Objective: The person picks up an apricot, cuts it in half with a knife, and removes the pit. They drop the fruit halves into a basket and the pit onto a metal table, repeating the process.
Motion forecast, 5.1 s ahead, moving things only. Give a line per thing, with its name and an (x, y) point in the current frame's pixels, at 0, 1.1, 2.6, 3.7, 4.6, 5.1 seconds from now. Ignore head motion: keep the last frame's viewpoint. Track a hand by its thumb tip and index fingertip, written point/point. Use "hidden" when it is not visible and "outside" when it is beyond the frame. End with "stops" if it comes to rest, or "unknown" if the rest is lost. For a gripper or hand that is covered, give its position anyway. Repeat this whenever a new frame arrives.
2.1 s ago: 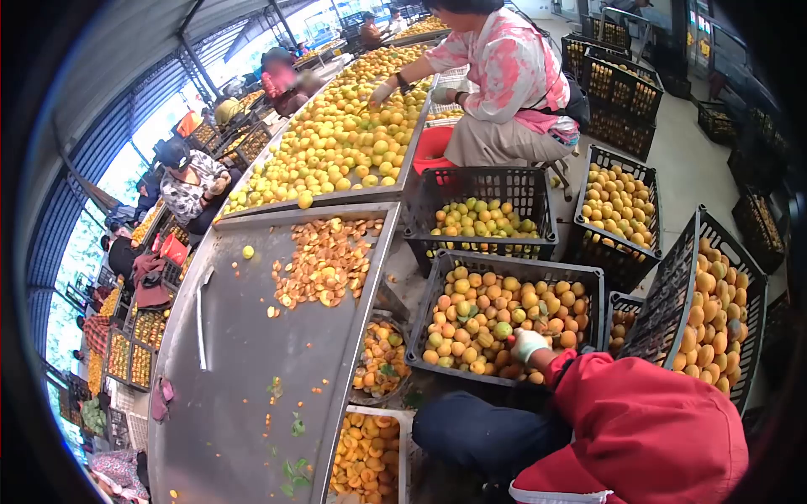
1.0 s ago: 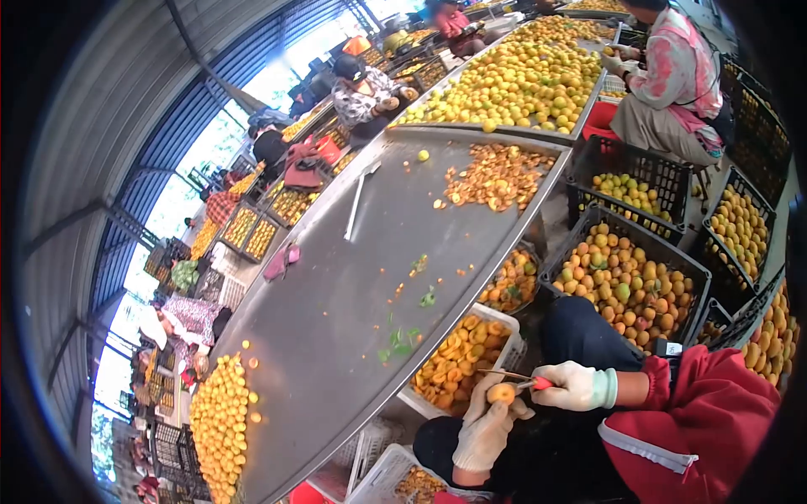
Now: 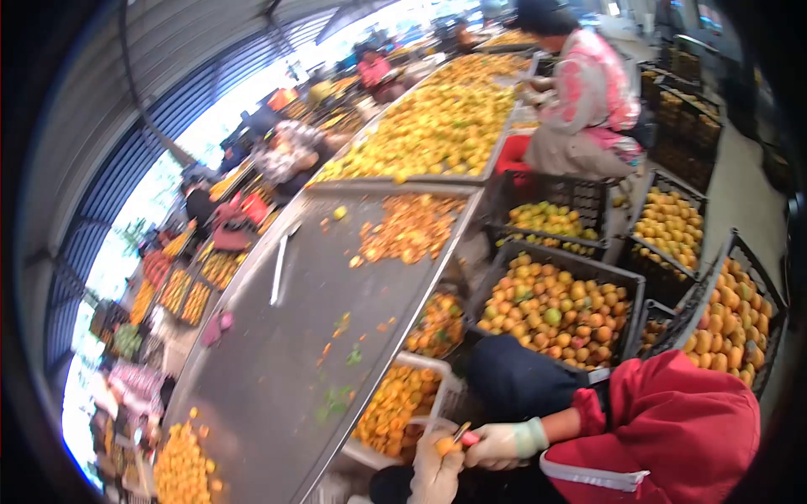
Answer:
red-handled curved knife: (465, 437) (460, 451) (459, 444) (455, 431) (401, 407) (423, 394)
yellow-orange apricot: (446, 446) (412, 452) (424, 443) (436, 448) (407, 461) (443, 458)
left hand: (458, 448)/(454, 436) (404, 465)/(419, 435) (414, 443)/(445, 424) (420, 447)/(417, 425) (379, 460)/(408, 445) (432, 444)/(442, 443)
right hand: (464, 459)/(467, 462) (465, 462)/(469, 450) (464, 454)/(469, 442) (444, 451)/(434, 446) (391, 425)/(387, 411) (401, 411)/(421, 425)

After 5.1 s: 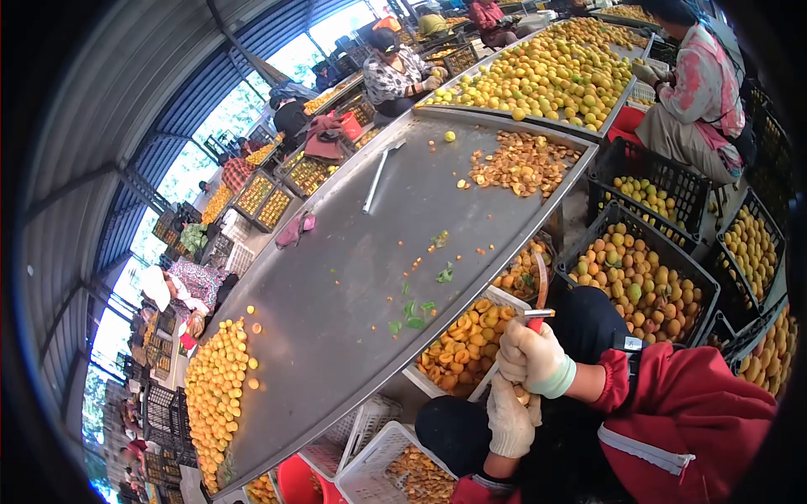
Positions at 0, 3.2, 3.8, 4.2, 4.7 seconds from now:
red-handled curved knife: (537, 315) (601, 226) (522, 360) (508, 389) (514, 390)
red-blushed orange apricot: hidden (584, 228) (491, 377) (490, 404) (493, 408)
left hand: (517, 376)/(524, 379) (483, 332)/(483, 329) (482, 380)/(492, 356) (499, 407)/(496, 382) (510, 411)/(490, 389)
right hand: (509, 329)/(525, 348) (572, 250)/(572, 245) (532, 379)/(528, 372) (519, 402)/(524, 389) (513, 416)/(518, 410)

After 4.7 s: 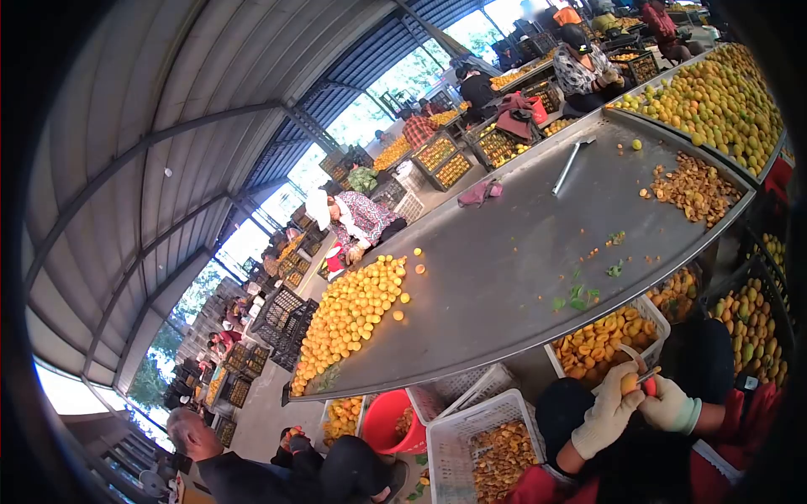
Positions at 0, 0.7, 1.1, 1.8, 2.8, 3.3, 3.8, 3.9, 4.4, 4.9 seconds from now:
red-handled curved knife: (647, 378) (650, 390) (644, 392) (644, 388) (647, 392) (666, 376) (656, 374) (662, 373) (672, 346) (671, 335)
red-blushed orange apricot: (630, 383) (623, 371) (624, 374) (623, 371) (638, 372) (635, 376) (650, 376) (652, 375) (646, 376) (640, 376)
left hand: (641, 390)/(634, 366) (626, 375)/(628, 353) (636, 377)/(626, 357) (619, 367)/(628, 356) (623, 363)/(655, 364) (625, 366)/(648, 376) (640, 360)/(648, 353) (646, 359)/(651, 347) (656, 360)/(654, 340) (630, 356)/(651, 363)
right hand: (637, 402)/(642, 398) (646, 407)/(657, 399) (643, 403)/(655, 396) (646, 402)/(659, 397) (644, 404)/(656, 398) (653, 395)/(658, 374) (645, 396)/(647, 370) (648, 391)/(649, 370) (664, 355)/(654, 367) (664, 348)/(659, 366)

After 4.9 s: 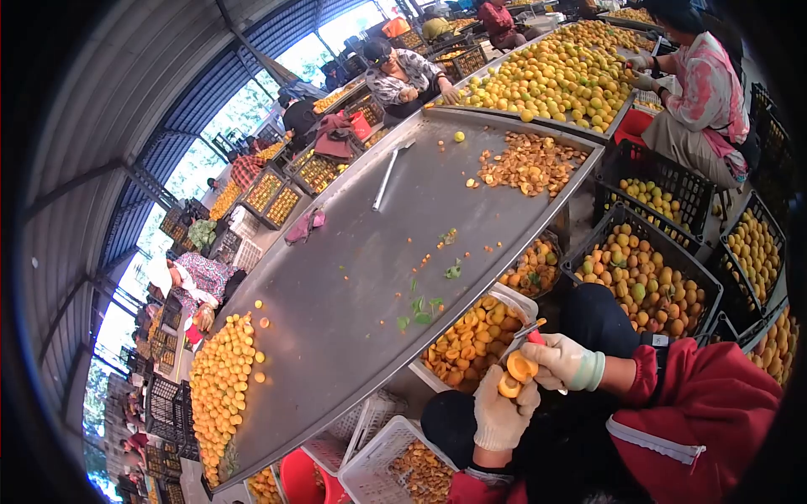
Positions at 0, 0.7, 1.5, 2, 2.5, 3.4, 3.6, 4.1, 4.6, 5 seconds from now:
red-handled curved knife: (531, 331) (547, 310) (547, 332) (546, 344) (546, 354) hidden hidden (573, 253) (540, 311) (528, 353)
orange apricot half: hidden hidden hidden hidden hidden (373, 218) (356, 240) stops
red-blushed orange apricot: hidden hidden hidden hidden hidden hidden hidden (552, 275) (497, 344) (519, 366)
right hand: (527, 347)/(530, 365) (516, 323)/(532, 342) (524, 350)/(522, 353) unknown

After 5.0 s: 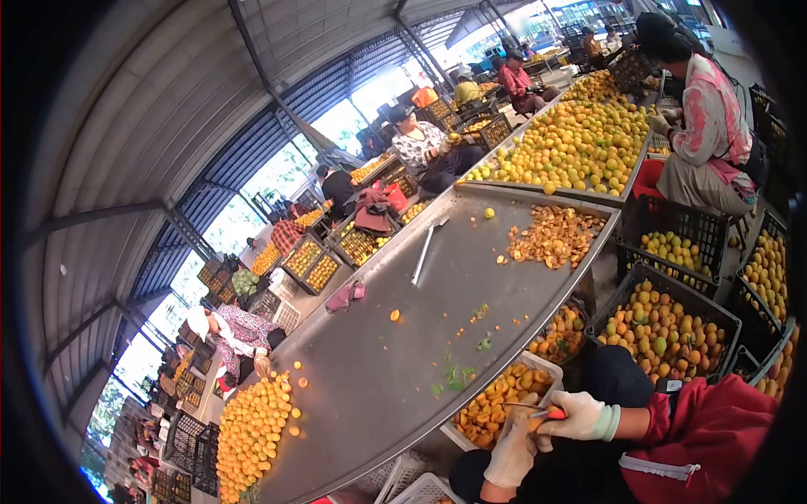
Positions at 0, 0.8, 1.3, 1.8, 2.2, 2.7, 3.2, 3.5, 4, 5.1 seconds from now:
red-handled curved knife: (543, 412) (543, 422) (542, 423) (551, 435) (545, 437) (549, 436) (548, 429) stops
red-blushed orange apricot: (535, 423) (528, 430) (529, 432) (510, 429) (516, 429) (519, 425) (517, 426) (526, 423) (529, 418) (545, 424)
left hand: (517, 412)/(535, 401) (510, 422)/(529, 420) (533, 429)/(526, 424) (481, 420)/(520, 423) (488, 423)/(523, 422) (513, 424)/(533, 412) (511, 424)/(514, 407) (504, 424)/(539, 408) (521, 413)/(534, 404) (548, 418)/(536, 399)
right hand: (539, 432)/(549, 409) (549, 435)/(551, 423) (541, 450)/(541, 445) (555, 447)/(556, 437) (555, 446)/(557, 435) (554, 448)/(559, 438) (561, 439)/(566, 431) (554, 446)/(560, 429) (559, 436)/(564, 427) (541, 445)/(540, 418)

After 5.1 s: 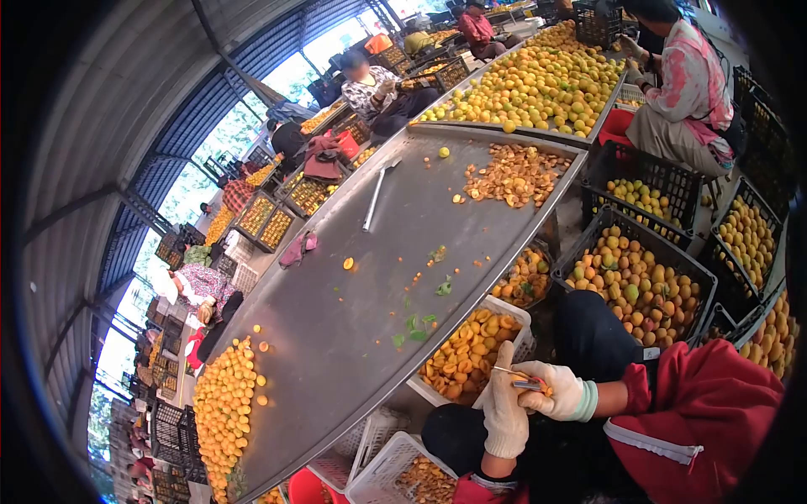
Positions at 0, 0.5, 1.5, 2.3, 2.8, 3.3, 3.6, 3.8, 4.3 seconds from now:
red-handled curved knife: (526, 383) (536, 336) (511, 324) (554, 310) (549, 314) (544, 318) (528, 365) (514, 381) (526, 360)
red-blushed orange apricot: (521, 381) (503, 388) (478, 391) (523, 388) (530, 385) (527, 387) (505, 364) (503, 361) hidden
left hand: (525, 373)/(508, 351) (479, 382)/(498, 350) (454, 388)/(490, 380) (497, 375)/(534, 387) (520, 370)/(536, 378) (512, 363)/(530, 379) (487, 361)/(515, 366) (487, 356)/(511, 356) (442, 350)/(465, 353)
right hand: (519, 405)/(514, 373) (531, 359)/(519, 373) (506, 345)/(498, 330) (529, 329)/(545, 348) (522, 333)/(540, 346) (517, 334)/(534, 348) (517, 380)/(512, 368) (515, 389)/(505, 376) (521, 368)/(515, 360)

